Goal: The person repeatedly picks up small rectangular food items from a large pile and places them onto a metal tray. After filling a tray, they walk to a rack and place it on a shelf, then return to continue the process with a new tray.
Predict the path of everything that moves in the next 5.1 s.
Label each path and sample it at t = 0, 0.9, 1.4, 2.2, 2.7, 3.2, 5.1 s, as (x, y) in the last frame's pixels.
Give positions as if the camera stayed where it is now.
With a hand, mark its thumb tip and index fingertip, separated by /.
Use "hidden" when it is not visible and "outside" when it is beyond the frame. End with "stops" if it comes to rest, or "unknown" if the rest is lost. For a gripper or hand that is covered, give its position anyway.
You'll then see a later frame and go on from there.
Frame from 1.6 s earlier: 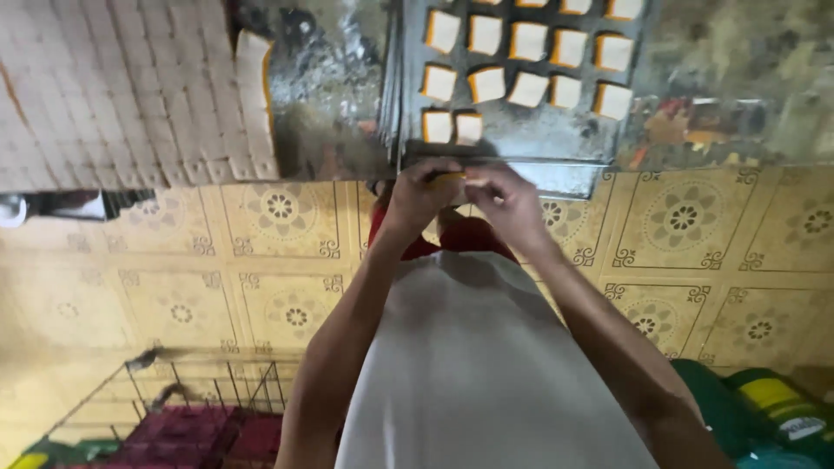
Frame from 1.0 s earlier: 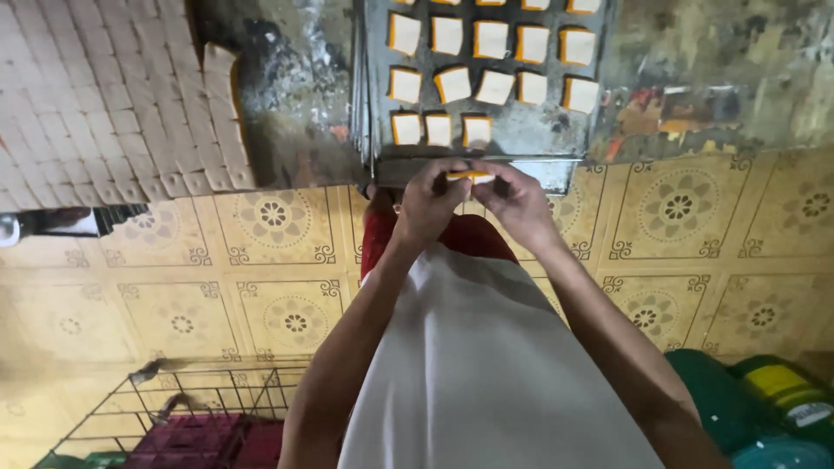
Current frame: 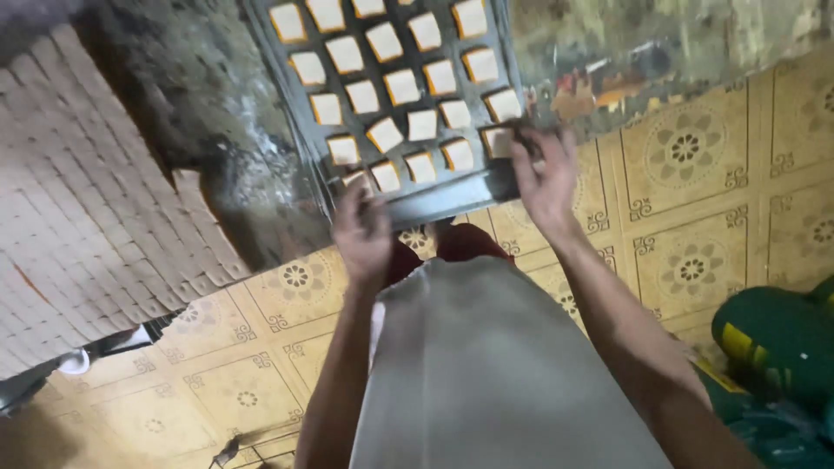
metal baking tray: (397, 78) (379, 41) (313, 123) (314, 455) outside outside hidden
left hand: (380, 199)/(366, 176) (297, 197)/(334, 205) (299, 320)/(326, 312) outside outside outside (92, 342)/(56, 307)

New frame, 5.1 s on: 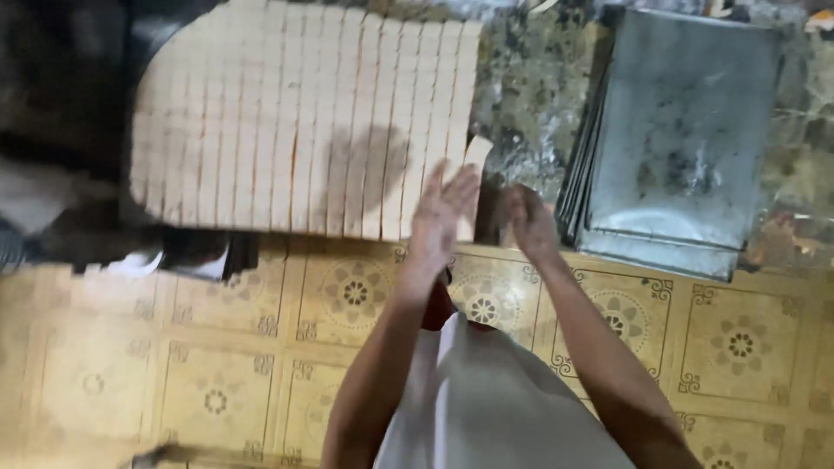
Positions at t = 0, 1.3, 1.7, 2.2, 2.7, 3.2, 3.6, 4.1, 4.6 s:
orange-edged dough square: (478, 150) (635, 113) (649, 98) (654, 12) (644, 23) stops
orange-edged dough square: hidden (595, 130) (614, 109) (629, 81) (666, 26) stops
orange-edged dough square: hidden hidden hidden hidden (631, 70) (676, 85) (710, 71) (701, 36) (701, 36)
orange-edged dough square: hidden hidden hidden hidden hidden (649, 89) (655, 94) (688, 99) (734, 36)
orange-edged dough square: hidden hidden hidden hidden hidden hidden hidden (674, 94) (688, 85)
left hand: (454, 203)/(451, 167) (606, 114)/(594, 110) (654, 83)/(635, 81) (655, 47)/(636, 52) (663, 52)/(651, 35) (692, 61)/(674, 58) (696, 63)/(677, 63) (718, 67)/(712, 64) (710, 70)/(703, 54)
right hand: (505, 194)/(512, 185) (632, 110)/(628, 102) (658, 104)/(659, 83) (674, 3)/outside (695, 6)/outside (697, 72)/(700, 53) (730, 52)/(735, 46) (722, 78)/(718, 64) (771, 15)/outside

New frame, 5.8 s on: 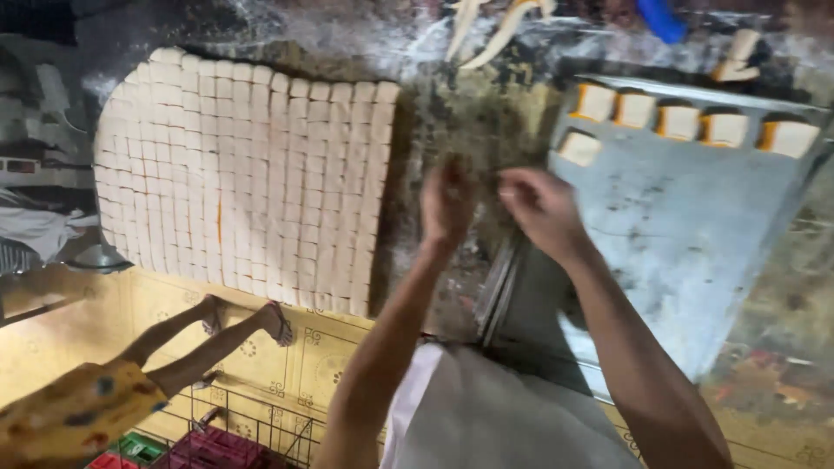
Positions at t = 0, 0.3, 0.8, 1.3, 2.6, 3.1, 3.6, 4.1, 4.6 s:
orange-edged dough square: hidden hidden (420, 150) (444, 208) (622, 152) stops
orange-edged dough square: hidden hidden (400, 152) (428, 208) (624, 209) (661, 163) stops
orange-edged dough square: hidden hidden (378, 151) hidden (581, 201) (684, 198) (711, 167) stops
orange-edged dough square: hidden hidden hidden hidden (381, 158) (381, 158) (381, 158) (371, 163) (366, 201)
left hand: (470, 179)/(463, 172) (356, 121)/(354, 89) (342, 139)/(345, 134) (365, 155)/(365, 131) (605, 197)/(600, 186) (668, 197)/(667, 169) (544, 209)/(556, 188) (337, 185)/(332, 157) (344, 211)/(349, 199)
right hand: (508, 188)/(507, 171) (362, 97)/(381, 70) (357, 154)/(372, 128) (396, 195)/(403, 185) (647, 215)/(650, 202) (722, 200)/(728, 194) (574, 222)/(575, 212) (353, 181)/(366, 165) (352, 214)/(350, 193)

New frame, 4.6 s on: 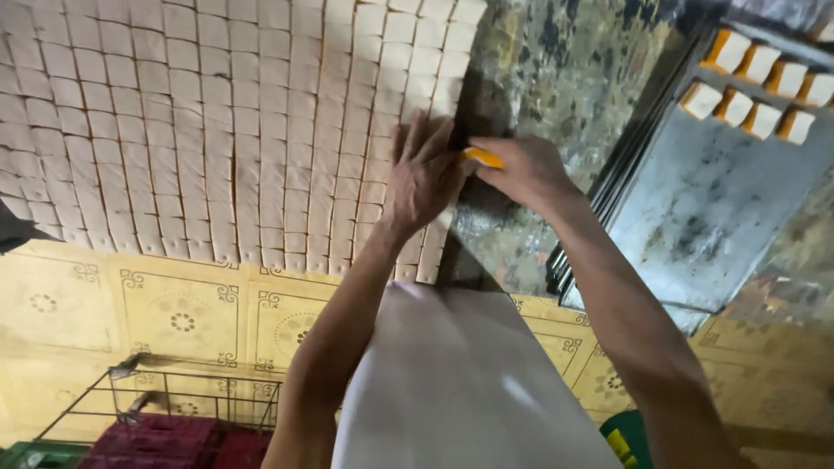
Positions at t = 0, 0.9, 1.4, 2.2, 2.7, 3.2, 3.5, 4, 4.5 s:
orange-edged dough square: (487, 158) (698, 210) outside (824, 141) stops
orange-edged dough square: hidden (667, 202) (698, 187) (682, 137) (677, 145) stops
orange-edged dough square: hidden (647, 191) (679, 179) (627, 157) (707, 149) stops
orange-edged dough square: hidden (479, 163) (479, 163) (479, 163) (479, 163) (461, 166) (445, 203) (442, 220) hidden
left hand: (462, 169)/(461, 154) (706, 209)/(705, 184) (759, 193)/(738, 172) (669, 169)/(665, 147) (709, 185)/(718, 160) (448, 221)/(451, 195) (423, 216)/(425, 185) (436, 233)/(435, 219) (584, 254)/(574, 241)
right hand: (481, 175)/(470, 148) (721, 217)/(727, 197) outside (726, 147)/(743, 133) (760, 158)/(771, 149) (478, 179)/(491, 149) (441, 219)/(447, 202) (448, 237)/(438, 226) (577, 268)/(568, 240)

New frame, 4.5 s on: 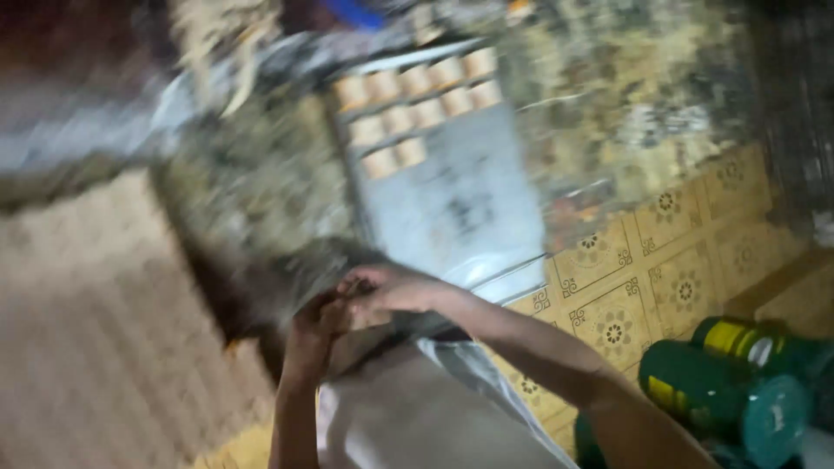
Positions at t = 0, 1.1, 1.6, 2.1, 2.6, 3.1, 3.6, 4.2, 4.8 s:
orange-edged dough square: (358, 310) (439, 195) (465, 137) (470, 130) stops
orange-edged dough square: (339, 313) (394, 225) (407, 212) (451, 145) (462, 140) (474, 134) (485, 129) stops
orange-edged dough square: hidden hidden hidden hidden hidden (277, 308) (343, 335) (398, 276) (375, 205)
orange-edged dough square: hidden hidden hidden hidden hidden hidden (330, 346) (364, 251) (414, 237)
orange-edged dough square: hidden hidden hidden hidden hidden hidden (319, 361) (346, 262) (396, 244)
left hand: (339, 298)/(342, 288) (446, 187)/(434, 181) (447, 187)/(437, 174) (492, 138)/(497, 124) (405, 286)/(404, 272) (266, 427)/(229, 416) (314, 400)/(296, 390) (385, 248)/(369, 241) (422, 229)/(415, 220)
right hand: (356, 308)/(342, 288) (471, 176)/(464, 164) (479, 131)/(478, 118) (513, 118)/(517, 104) (428, 255)/(418, 249) (241, 369)/(236, 339) (327, 390)/(317, 360) (416, 277)/(412, 265) (430, 235)/(428, 221)

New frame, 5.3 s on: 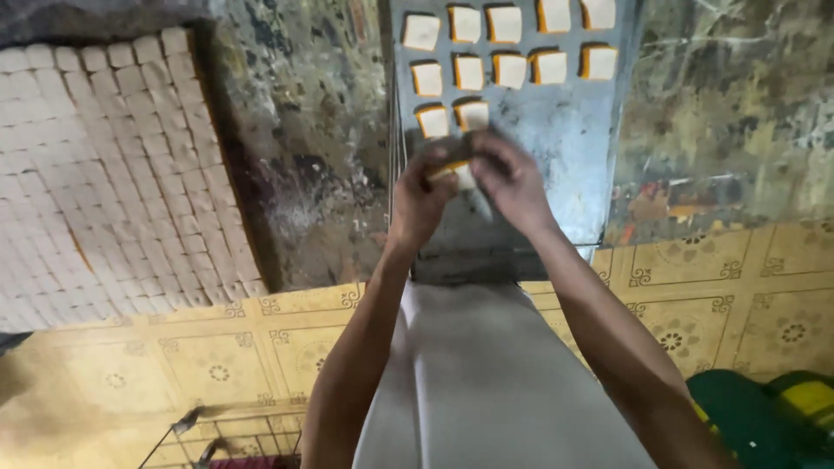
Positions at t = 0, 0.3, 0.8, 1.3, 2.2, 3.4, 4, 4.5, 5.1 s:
metal baking tray: (508, 111) (508, 111) (508, 111) (516, 109) (400, 129) stops
orange-edged dough square: (460, 172) (477, 167) (499, 128) stops
orange-edged dough square: (440, 175) (444, 166) (517, 145) (542, 128) stops
orange-edged dough square: hidden hidden hidden hidden hidden (197, 170) (367, 219) (456, 133) (411, 145)
orange-edged dough square: hidden hidden hidden hidden hidden (238, 174) (363, 209) (373, 212) (310, 205)
orange-edged dough square: hidden hidden hidden hidden hidden hidden (343, 204) (349, 211) (281, 214)
left hand: (453, 177)/(444, 156) (457, 155)/(450, 141) (529, 161)/(516, 131) (416, 180)/(394, 146) (161, 137)/(146, 112) (159, 129)/(143, 95) (368, 211)/(363, 193) (359, 214)/(359, 201) (284, 212)/(278, 199)
right hand: (474, 157)/(479, 137) (489, 173)/(492, 162) (555, 132)/(559, 120) (630, 121)/(632, 108) (233, 110)/(229, 95) (237, 175)/(249, 163) (364, 224)/(367, 204) (469, 129)/(466, 114) (303, 211)/(310, 204)

